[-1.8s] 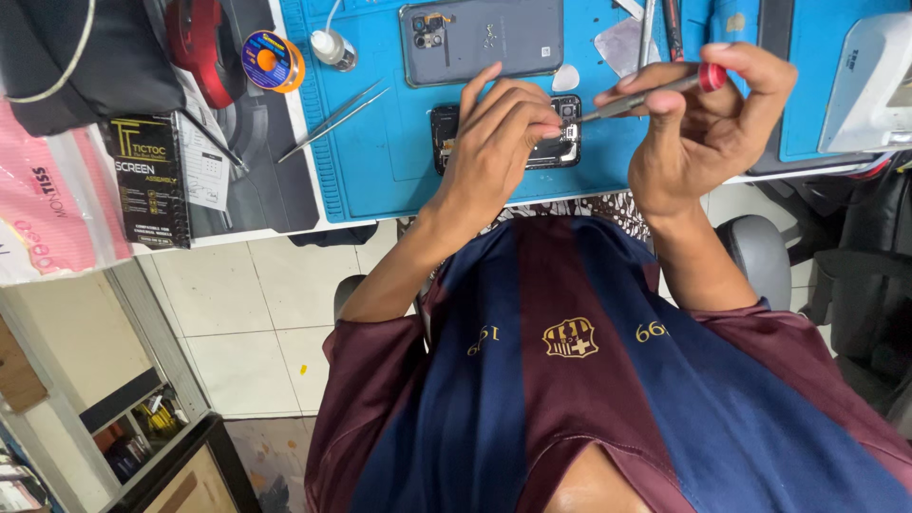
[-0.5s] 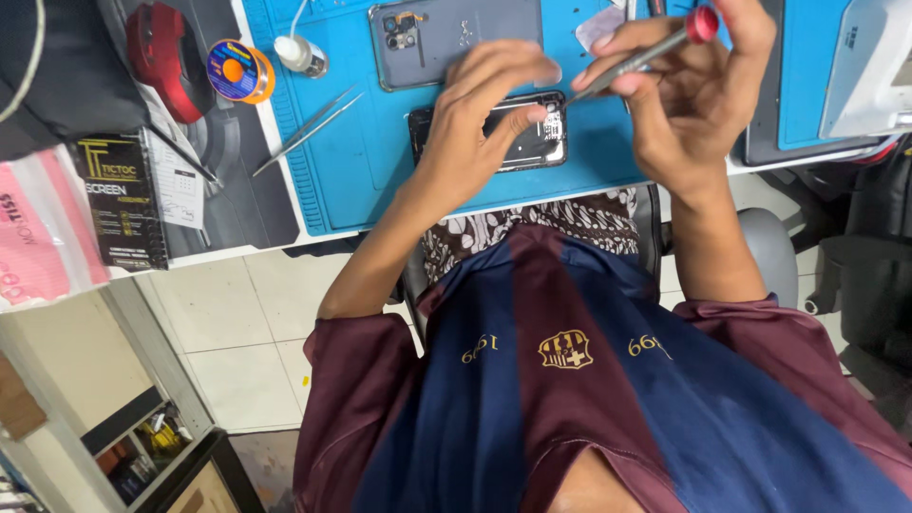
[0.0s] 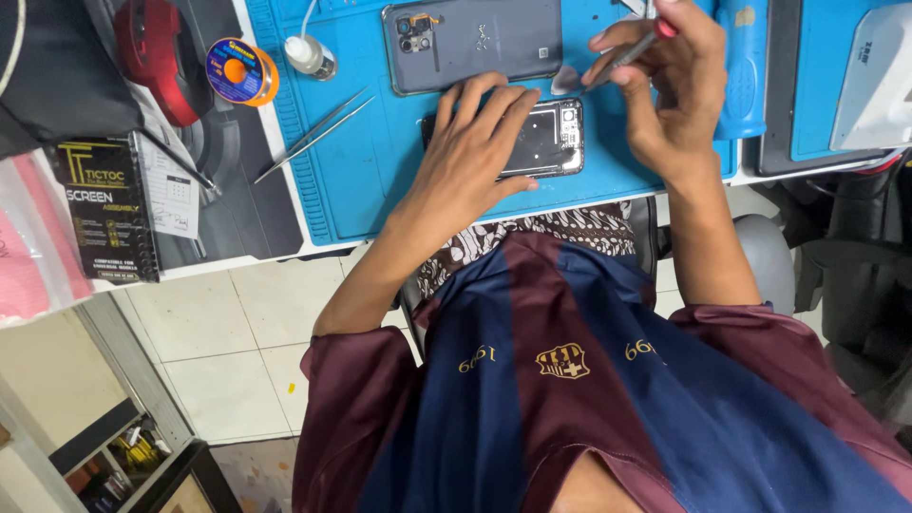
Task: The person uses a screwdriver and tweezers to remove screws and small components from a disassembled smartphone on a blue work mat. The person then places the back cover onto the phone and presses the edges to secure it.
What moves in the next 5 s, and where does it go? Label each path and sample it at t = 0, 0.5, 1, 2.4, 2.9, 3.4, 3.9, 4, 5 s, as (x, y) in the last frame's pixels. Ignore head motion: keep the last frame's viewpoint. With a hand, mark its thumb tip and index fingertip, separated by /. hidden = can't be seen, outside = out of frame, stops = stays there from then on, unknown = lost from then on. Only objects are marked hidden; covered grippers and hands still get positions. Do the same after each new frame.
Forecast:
silver precision screwdriver with red cap: (630, 54) (627, 58) (624, 74) (590, 78) (574, 60) (567, 71) (593, 57) (619, 58) (673, 90)
left hand: (532, 191)/(532, 93) (533, 189)/(531, 93) (531, 184)/(534, 97) (518, 147)/(505, 79) (470, 64)/(465, 51) (471, 56)/(462, 54) (498, 70)/(500, 55) (509, 83)/(512, 73) (576, 103)/(568, 100)
right hand: (611, 61)/(662, 10) (613, 65)/(663, 15) (611, 78)/(660, 31) (555, 81)/(582, 45) (572, 54)/(567, 22) (550, 63)/(557, 35) (588, 52)/(601, 15) (616, 47)/(638, 2) (691, 84)/(778, 30)

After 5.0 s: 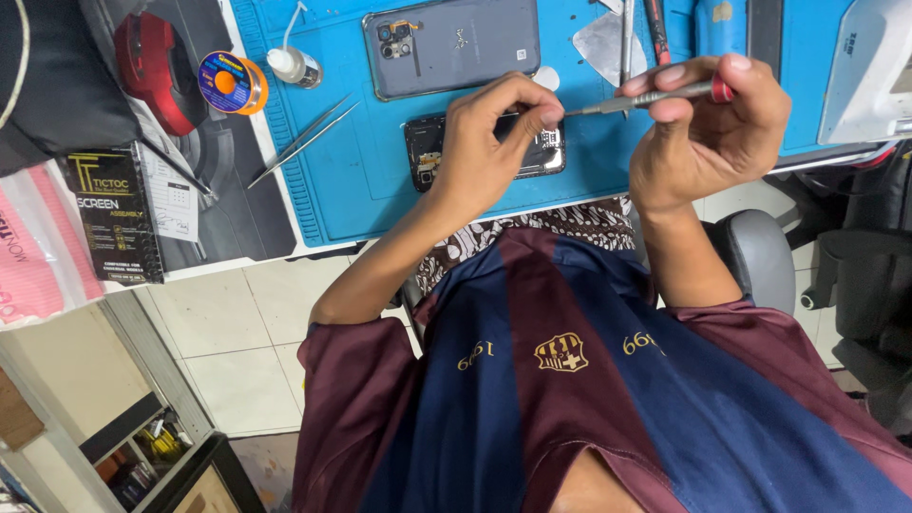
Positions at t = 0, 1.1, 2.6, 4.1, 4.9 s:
silver precision screwdriver with red cap: (651, 98) (653, 96) (581, 91) (575, 93) (555, 105)
left hand: (561, 110)/(553, 106) (549, 98)/(558, 106) (521, 121)/(514, 95) (455, 55)/(447, 50) (451, 67)/(437, 60)
right hand: (669, 91)/(754, 35) (648, 102)/(755, 67) (585, 89)/(590, 45) (556, 94)/(565, 68) (550, 92)/(543, 74)

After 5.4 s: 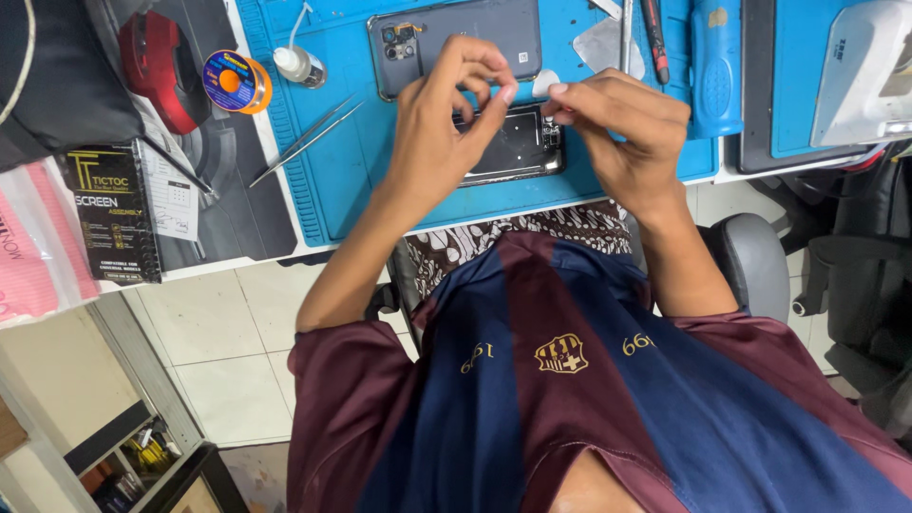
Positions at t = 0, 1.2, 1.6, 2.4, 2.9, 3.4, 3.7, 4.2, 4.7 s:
silver precision screwdriver with red cap: (557, 108) (612, 102) (616, 104) (632, 113) (638, 118) (625, 115) (578, 116) (564, 118) (576, 124)
left hand: (513, 88)/(496, 62) (538, 121)/(521, 111) (539, 127)/(520, 118) (543, 127)/(523, 121) (542, 125)/(520, 121) (539, 121)/(517, 128) (534, 136)/(521, 100) (539, 159)/(530, 117) (542, 156)/(533, 122)
right hand: (559, 104)/(556, 83) (632, 96)/(664, 58) (610, 107)/(660, 63) (643, 111)/(704, 74) (652, 125)/(720, 87) (625, 118)/(699, 80) (578, 117)/(593, 75) (564, 123)/(566, 85) (560, 127)/(576, 101)

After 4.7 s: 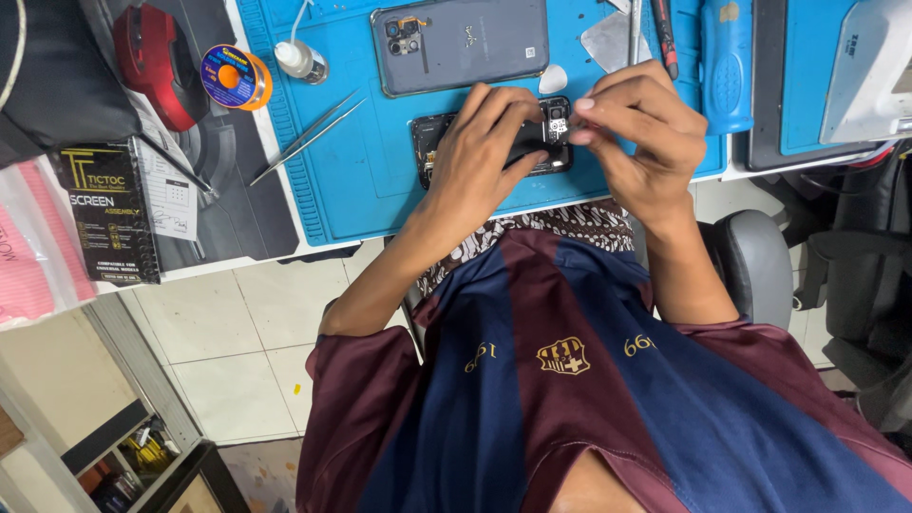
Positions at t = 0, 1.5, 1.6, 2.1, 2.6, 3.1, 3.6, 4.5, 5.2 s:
silver precision screwdriver with red cap: (579, 125) (573, 121) (581, 125) (575, 118) (567, 120) (559, 119) (555, 119) (569, 114) (625, 91)
left hand: (542, 157)/(534, 122) (544, 158)/(535, 120) (542, 157)/(534, 122) (542, 157)/(536, 119) (540, 147)/(534, 118) (457, 63)/(455, 46) (463, 49)/(458, 40) (473, 47)/(461, 43) (500, 72)/(493, 70)
right hand: (562, 128)/(579, 102) (564, 114)/(571, 94) (558, 125)/(576, 95) (567, 122)/(574, 93) (566, 118)/(569, 96) (552, 119)/(557, 102) (547, 124)/(555, 101) (560, 113)/(565, 86) (638, 83)/(674, 41)

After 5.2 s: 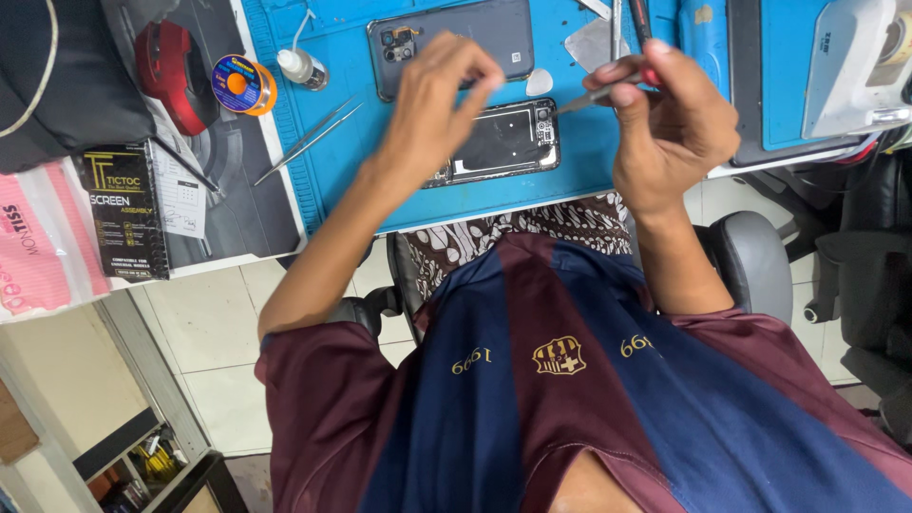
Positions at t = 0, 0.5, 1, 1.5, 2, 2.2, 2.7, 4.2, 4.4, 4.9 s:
silver precision screwdriver with red cap: (607, 91) (632, 86) (613, 91) (599, 106) (579, 125) (574, 130) (572, 140) (573, 136) (567, 140) (556, 148)
left hand: (493, 79)/(487, 77) (548, 118)/(529, 95) (550, 129)/(542, 114) (556, 149)/(550, 114) (541, 159)/(548, 91) (541, 158)/(548, 90) (542, 157)/(546, 100) (466, 87)/(464, 60) (449, 73)/(445, 52) (450, 63)/(442, 59)
right hand: (619, 84)/(650, 43) (655, 76)/(707, 26) (632, 73)/(660, 30) (601, 99)/(627, 54) (584, 125)/(584, 90) (574, 131)/(576, 97) (573, 129)/(571, 103) (575, 136)/(572, 114) (564, 130)/(566, 112) (557, 141)/(556, 130)

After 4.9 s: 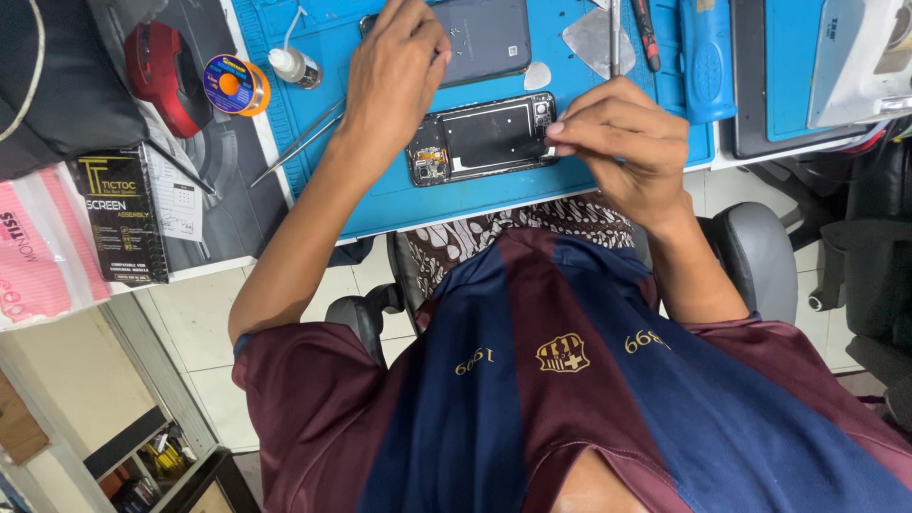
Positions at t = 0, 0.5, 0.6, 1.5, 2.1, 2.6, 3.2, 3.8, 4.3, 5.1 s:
silver precision screwdriver with red cap: (553, 144) (559, 128) (581, 122) (607, 111) (573, 110) (553, 126) (556, 130) (559, 126) (559, 132) (552, 138)
left hand: (443, 58)/(435, 54) (493, 103)/(494, 91) (513, 115)/(512, 108) (549, 140)/(539, 135) (543, 148)/(533, 138) (496, 122)/(491, 114) (420, 100)/(415, 96) (420, 102)/(416, 101) (439, 191)/(418, 102) (438, 198)/(423, 111)
right hand: (554, 136)/(552, 126) (564, 121)/(563, 99) (585, 106)/(589, 84) (624, 97)/(643, 68) (572, 109)/(581, 67) (553, 130)/(549, 93) (564, 124)/(552, 103) (558, 121)/(559, 103) (550, 128)/(556, 109) (569, 133)/(557, 114)

